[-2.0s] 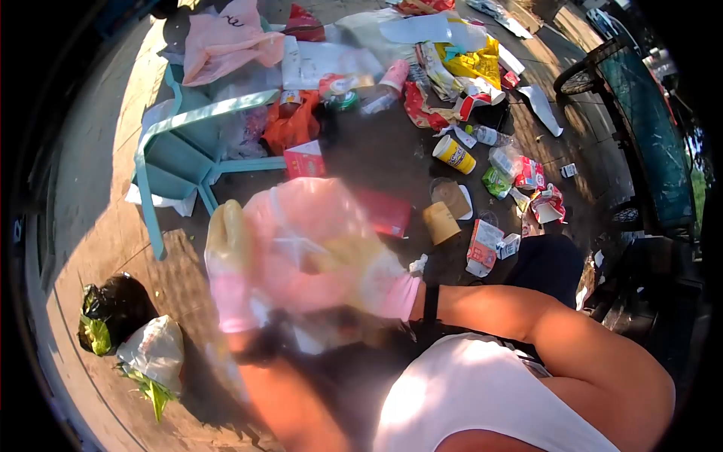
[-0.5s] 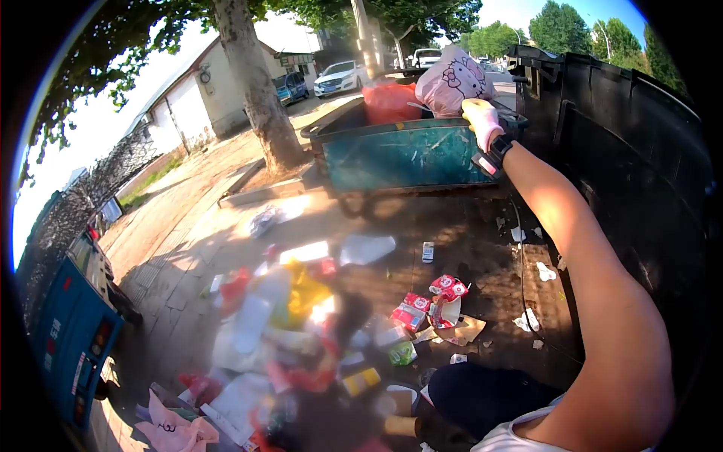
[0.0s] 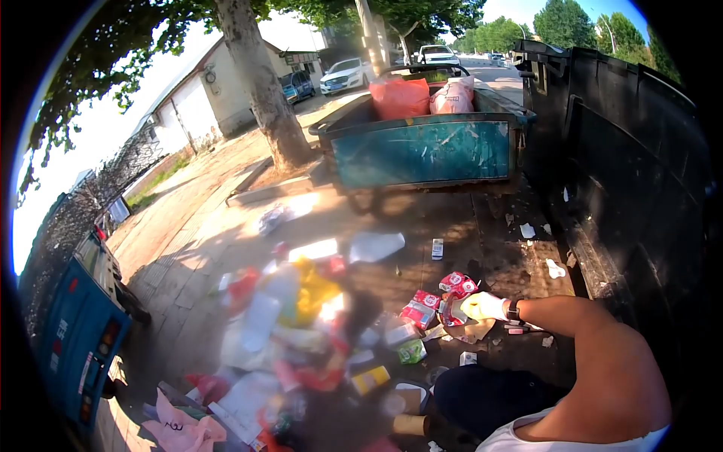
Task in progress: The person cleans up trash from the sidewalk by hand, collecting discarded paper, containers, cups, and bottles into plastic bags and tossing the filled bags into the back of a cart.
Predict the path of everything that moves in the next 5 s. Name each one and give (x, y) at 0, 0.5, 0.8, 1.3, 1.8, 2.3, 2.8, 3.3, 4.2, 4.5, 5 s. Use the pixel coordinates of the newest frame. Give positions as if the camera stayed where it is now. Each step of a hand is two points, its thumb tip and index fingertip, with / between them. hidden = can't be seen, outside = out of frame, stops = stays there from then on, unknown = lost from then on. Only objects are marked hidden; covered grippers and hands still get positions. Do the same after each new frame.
red and white carton: (452, 390) (452, 390) (452, 390) (452, 390) (452, 390) (452, 390) (459, 392) (439, 392) (498, 343) (482, 348) (482, 348)
clear round plastic container: (399, 332) (399, 332) (399, 332) (399, 332) (387, 339) (365, 363) stops

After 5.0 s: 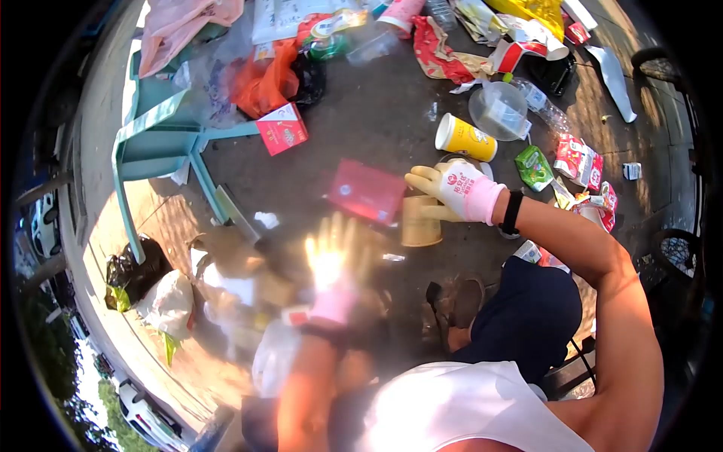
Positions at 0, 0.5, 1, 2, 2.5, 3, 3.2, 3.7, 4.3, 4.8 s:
crumpled brown paper bag: (228, 249) (228, 249) (228, 249) (228, 225) (283, 278) (295, 263) (299, 257) (309, 246) stops
brown paper bowl: (275, 288) (262, 292) (317, 257) (354, 237) hidden hidden hidden hidden hidden hidden
brown paper bowl: (421, 221) (404, 227) (404, 225) (413, 222) (415, 221) (407, 223) (403, 224) (394, 225) (419, 215) (401, 242)
left hand: (362, 251)/(347, 223) (259, 289)/(249, 310) (319, 258)/(298, 254) (213, 267)/(213, 266) (162, 324)/(149, 304) (198, 379)/(177, 365) outside outside (219, 360)/(206, 330) (203, 301)/(193, 280)
right hand: (429, 209)/(416, 177) (399, 220)/(379, 192) (387, 225)/(369, 196) (397, 210)/(373, 185) (393, 213)/(379, 184) (385, 216)/(371, 198) (381, 214)/(372, 197) (389, 219)/(380, 199) (406, 208)/(402, 199) (339, 213)/(336, 177)

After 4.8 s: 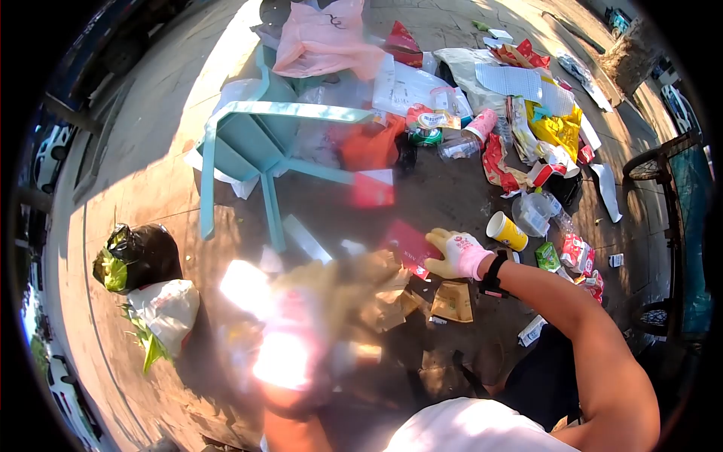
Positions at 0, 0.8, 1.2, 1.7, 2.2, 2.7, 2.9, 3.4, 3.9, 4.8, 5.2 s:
light blue plastic chair: (251, 141) (249, 141) (224, 138) (228, 146) stops
crumpled brown paper bag: (384, 294) (384, 294) (384, 294) (384, 294) (366, 291) (366, 293) (364, 284) (371, 275) stops
left hand: (342, 292)/(334, 269) (312, 285)/(304, 279) (299, 297)/(291, 287) (290, 299)/(282, 277) (308, 287)/(298, 269) (262, 327)/(247, 303) (263, 344)/(252, 327) (266, 349)/(254, 322) unknown
right hand: (434, 263)/(433, 236) (337, 123)/(335, 98) (221, 183)/(234, 167) (381, 271)/(394, 242) (373, 308)/(372, 281) (370, 302)/(370, 278) (363, 304)/(365, 276) (415, 274)/(408, 248) (591, 296)/(582, 292) unknown

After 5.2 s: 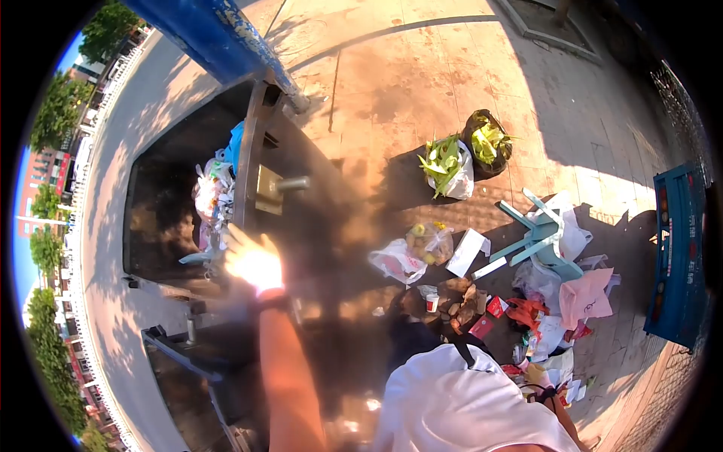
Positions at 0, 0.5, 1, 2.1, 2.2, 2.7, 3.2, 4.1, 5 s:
left hand: (261, 238)/(228, 225) (263, 233)/(236, 223) (265, 235)/(237, 222) (261, 242)/(229, 225) (260, 241)/(229, 225) (263, 245)/(230, 227) (268, 250)/(227, 226) (451, 310)/(450, 283) (590, 286)/(593, 267)
right hand: (528, 365)/(525, 367) (518, 397)/(516, 398) (499, 401)/(496, 403) (504, 398)/(500, 400) (501, 400)/(497, 401) (499, 411)/(497, 409) (470, 429)/(466, 428) (452, 449)/(448, 449) (464, 425)/(458, 421)

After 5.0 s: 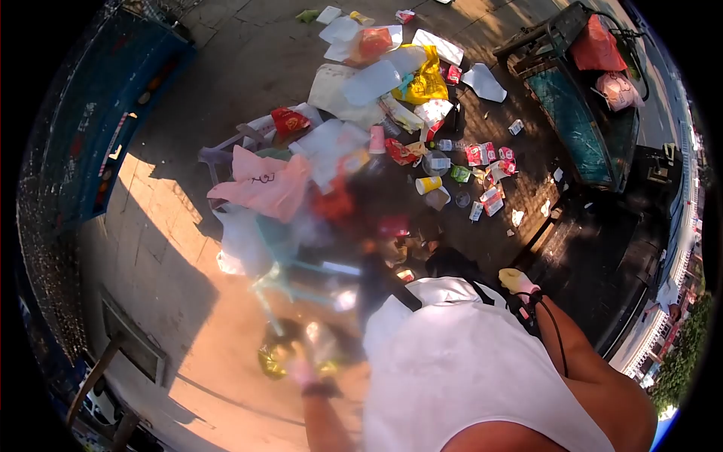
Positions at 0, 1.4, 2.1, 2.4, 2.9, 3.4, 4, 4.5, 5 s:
left hand: (297, 343)/(281, 345) (318, 276)/(301, 270) (310, 282)/(295, 280) (311, 270)/(292, 267) (297, 232)/(281, 223) (324, 240)/(309, 230) (414, 246)/(391, 239) (401, 219)/(376, 214) (411, 211)/(392, 200)
right hand: (501, 274)/(498, 273) (506, 290)/(502, 292) (516, 262)/(512, 265) (527, 243)/(523, 244) (480, 328)/(478, 326) (495, 321)/(495, 319) (574, 240)/(572, 243) (542, 286)/(539, 287) (570, 240)/(566, 238)

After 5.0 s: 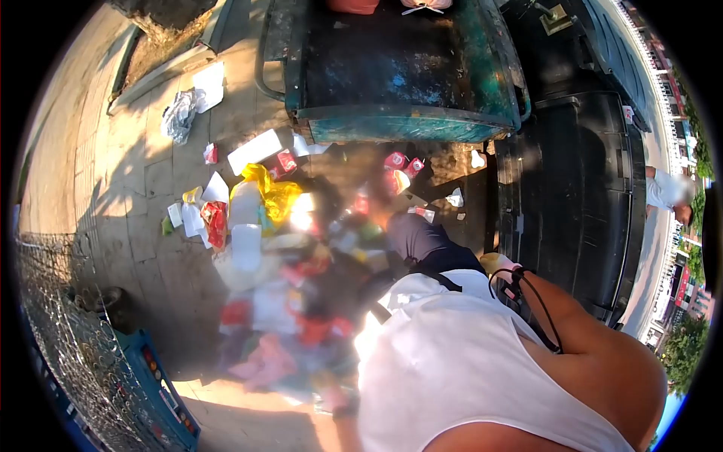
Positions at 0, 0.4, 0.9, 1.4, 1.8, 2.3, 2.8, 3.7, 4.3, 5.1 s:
left hand: (329, 370)/(317, 366) (334, 343)/(323, 343) (315, 382)/(307, 376) (329, 382)/(326, 379) (339, 375)/(341, 375) (316, 372)/(310, 369) (343, 384)/(344, 384) (367, 368)/(365, 366) (399, 356)/(398, 354) (397, 363)/(390, 363)
right hand: (485, 267)/(481, 263) (475, 203)/(472, 205) (476, 303)/(474, 297) (480, 286)/(478, 279) (476, 247)/(474, 244) (485, 297)/(483, 293) (478, 238)/(476, 233) (512, 268)/(511, 266) (485, 206)/(485, 209) (497, 215)/(495, 215)

